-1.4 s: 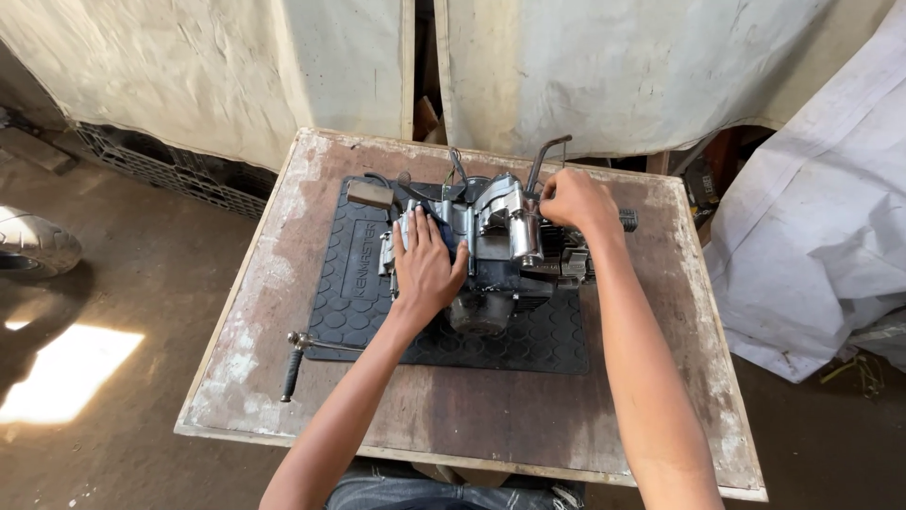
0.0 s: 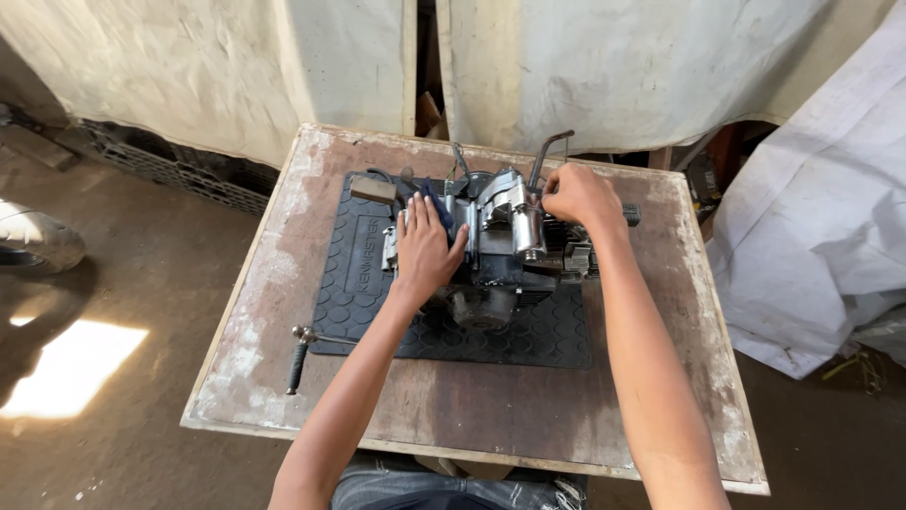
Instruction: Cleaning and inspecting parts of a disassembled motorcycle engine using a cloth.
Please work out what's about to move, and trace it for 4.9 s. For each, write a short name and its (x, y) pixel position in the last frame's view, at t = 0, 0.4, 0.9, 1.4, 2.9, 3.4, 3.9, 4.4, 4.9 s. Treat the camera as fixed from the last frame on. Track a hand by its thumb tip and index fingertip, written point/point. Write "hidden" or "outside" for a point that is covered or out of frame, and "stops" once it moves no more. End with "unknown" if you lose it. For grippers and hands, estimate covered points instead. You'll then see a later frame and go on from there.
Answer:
dark blue cloth: (436, 213) (427, 214) (432, 222) (430, 224) (431, 201) (433, 197) (419, 202) (418, 209) (419, 212)
left hand: (466, 228)/(426, 198) (468, 247)/(442, 197) (469, 244)/(430, 207) (460, 230)/(432, 196) (423, 209)/(446, 189) (421, 227)/(436, 202) (464, 225)/(424, 190) (461, 230)/(413, 203) (466, 246)/(427, 208)

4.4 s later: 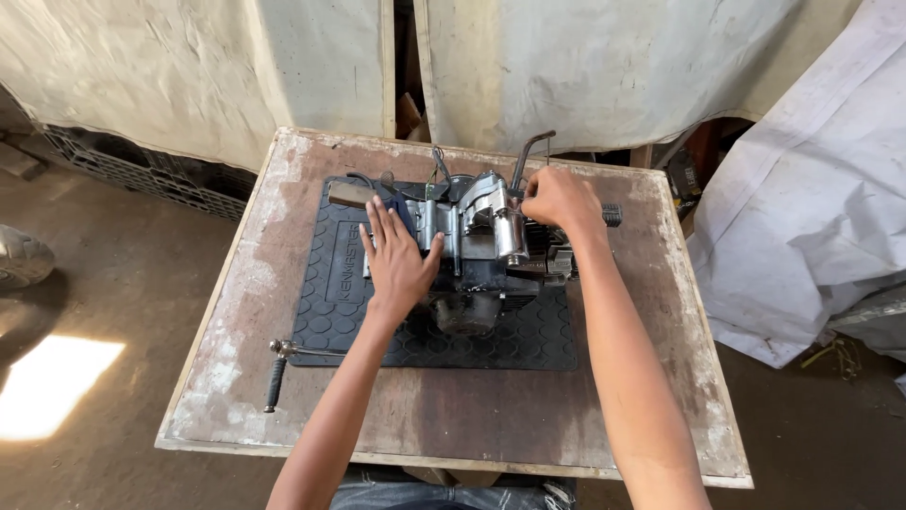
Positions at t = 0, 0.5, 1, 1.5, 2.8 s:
left hand: (442, 236)/(393, 209) (448, 251)/(407, 214) (446, 262)/(412, 220) (446, 246)/(409, 209) (441, 246)/(409, 205)

